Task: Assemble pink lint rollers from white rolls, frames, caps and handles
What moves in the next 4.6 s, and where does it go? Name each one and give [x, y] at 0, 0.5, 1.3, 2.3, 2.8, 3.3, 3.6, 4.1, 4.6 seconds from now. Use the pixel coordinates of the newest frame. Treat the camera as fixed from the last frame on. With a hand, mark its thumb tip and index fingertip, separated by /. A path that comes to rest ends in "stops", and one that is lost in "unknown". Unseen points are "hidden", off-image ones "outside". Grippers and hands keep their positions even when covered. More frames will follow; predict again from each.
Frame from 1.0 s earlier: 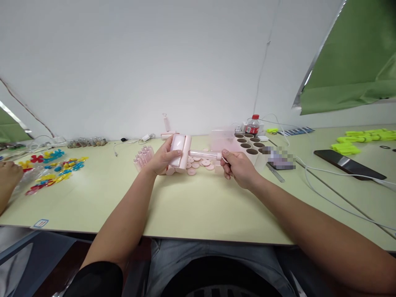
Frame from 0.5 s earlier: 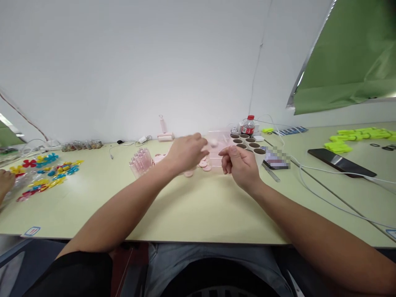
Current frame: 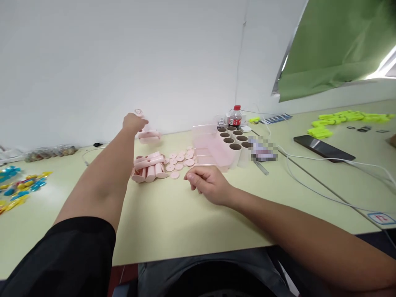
white adhesive roll: hidden hidden hidden [266, 131] [205, 177] [202, 175] [202, 174] [201, 175] [203, 178]
left hand: [147, 125]/[143, 125] [145, 129]/[141, 132] [185, 172]/[187, 172] [189, 181]/[190, 180] [196, 180]/[189, 166] [194, 181]/[191, 176] [191, 180]/[191, 176] [190, 170]/[194, 165] [189, 165]/[189, 162]
right hand: [189, 176]/[191, 186] [185, 183]/[186, 190] [209, 155]/[208, 157] [270, 118]/[275, 125] [208, 172]/[213, 176] [204, 172]/[205, 171] [202, 175]/[202, 161] [199, 180]/[198, 168] [200, 181]/[198, 172]

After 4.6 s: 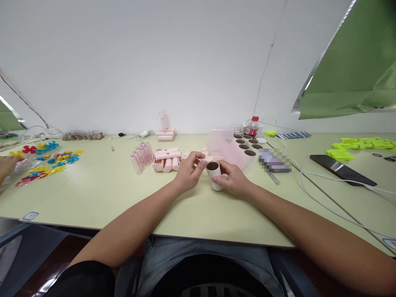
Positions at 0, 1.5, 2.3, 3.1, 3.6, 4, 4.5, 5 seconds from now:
white adhesive roll: [215, 176] [218, 176] [219, 173] [218, 174] [217, 173] [218, 166] [209, 171] [207, 174]
round pink end cap: [202, 161] [213, 163] [215, 160] [214, 161] [214, 160] [223, 154] [211, 161] [208, 164]
round pink end cap: hidden hidden hidden [199, 174] [200, 177] [205, 182] stops
left hand: [205, 161]/[204, 159] [210, 166]/[212, 160] [202, 168]/[208, 152] [201, 175]/[198, 172] [201, 178]/[195, 178] [208, 186]/[203, 182] [205, 190]/[198, 183] [205, 190]/[201, 183]
right hand: [212, 178]/[210, 169] [212, 175]/[210, 166] [215, 172]/[213, 164] [213, 174]/[211, 166] [213, 172]/[212, 164] [217, 168]/[218, 157] [207, 174]/[208, 164] [205, 177]/[206, 167]

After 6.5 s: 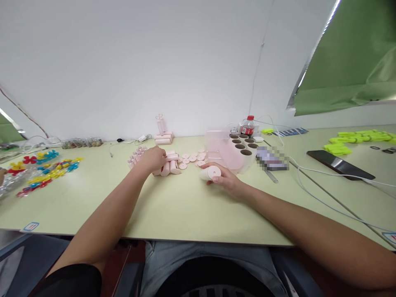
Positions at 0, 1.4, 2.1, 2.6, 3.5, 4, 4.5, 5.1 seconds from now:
white adhesive roll: [210, 173] [215, 165] [206, 181] [203, 186] [200, 190] [201, 187] [205, 172] [205, 176]
pink roller frame: [168, 158] [205, 158] [206, 168] [201, 179] [196, 187] [201, 179] [202, 178] [203, 185]
left hand: [164, 160]/[164, 157] [207, 167]/[201, 168] [209, 172]/[211, 161] [211, 177]/[213, 169] [212, 176]/[210, 173] [214, 184]/[213, 169] [203, 165]/[197, 150] [193, 159]/[193, 160]
right hand: [210, 178]/[202, 169] [226, 152]/[203, 163] [212, 164]/[198, 172] [209, 167]/[197, 182] [208, 171]/[192, 185] [207, 177]/[196, 185] [204, 178]/[201, 171] [208, 183]/[203, 172]

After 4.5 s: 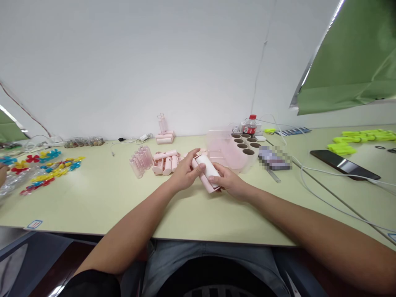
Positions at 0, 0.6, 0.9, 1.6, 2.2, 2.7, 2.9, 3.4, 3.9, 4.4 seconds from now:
translucent pink handle: hidden hidden hidden [138, 168] [202, 195] [198, 188] [196, 185] [192, 179] [195, 184] [195, 185]
small pink handle plug: hidden hidden hidden hidden [176, 188] hidden hidden hidden [130, 166] hidden
left hand: [205, 164]/[199, 149] [196, 159]/[196, 159] [177, 149]/[178, 148] [136, 163]/[131, 168] [182, 187]/[180, 202] [198, 262]/[200, 266] [174, 268]/[178, 288] [124, 156]/[127, 153] [132, 166]/[132, 166] [128, 166]/[126, 167]
right hand: [207, 177]/[203, 170] [210, 182]/[206, 171] [212, 178]/[208, 169] [209, 180]/[205, 176] [202, 199]/[196, 195] [212, 282]/[186, 276] [209, 265]/[189, 248] [197, 189]/[196, 184] [199, 193]/[199, 186] [198, 195]/[198, 187]

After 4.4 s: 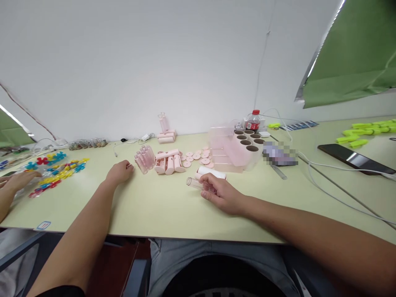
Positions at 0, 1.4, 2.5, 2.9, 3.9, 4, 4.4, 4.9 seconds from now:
white adhesive roll: [212, 172] [212, 172] [212, 172] [212, 172] [212, 172] [212, 172] [212, 172] [207, 179]
translucent pink handle: [198, 184] [207, 173] [207, 174] [207, 174] [207, 169] [209, 166] [217, 167] [217, 172]
small pink handle plug: hidden [194, 174] [195, 173] [195, 173] [196, 168] [195, 166] [209, 182] [213, 190]
left hand: [131, 166]/[129, 168] [196, 170]/[188, 182] [200, 169]/[189, 180] [201, 171]/[189, 179] [200, 163]/[191, 175] [199, 160]/[192, 173] [206, 170]/[207, 172] [213, 189]/[206, 179]
right hand: [202, 194]/[201, 186] [209, 180]/[204, 171] [210, 179]/[204, 171] [210, 180]/[204, 171] [209, 174]/[205, 164] [212, 170]/[210, 156] [218, 165]/[219, 167] [213, 175]/[217, 175]

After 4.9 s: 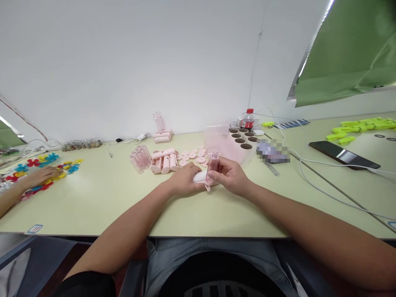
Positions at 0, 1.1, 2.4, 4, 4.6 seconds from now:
white adhesive roll: [201, 177] [189, 158] [192, 165] [191, 164] [192, 161]
pink roller frame: [203, 184] [195, 163] [197, 170] [200, 165] [200, 164]
translucent pink handle: [212, 170] [213, 181] [214, 187] [216, 194] [214, 189]
small pink handle plug: [208, 188] hidden [231, 202] [225, 202] [226, 200]
left hand: [209, 186]/[202, 177] [193, 163]/[192, 159] [200, 170]/[197, 166] [233, 158]/[234, 157] [239, 155]/[228, 146]
right hand: [208, 173]/[212, 173] [203, 181]/[214, 183] [204, 182]/[209, 187] [199, 179]/[194, 174] unknown

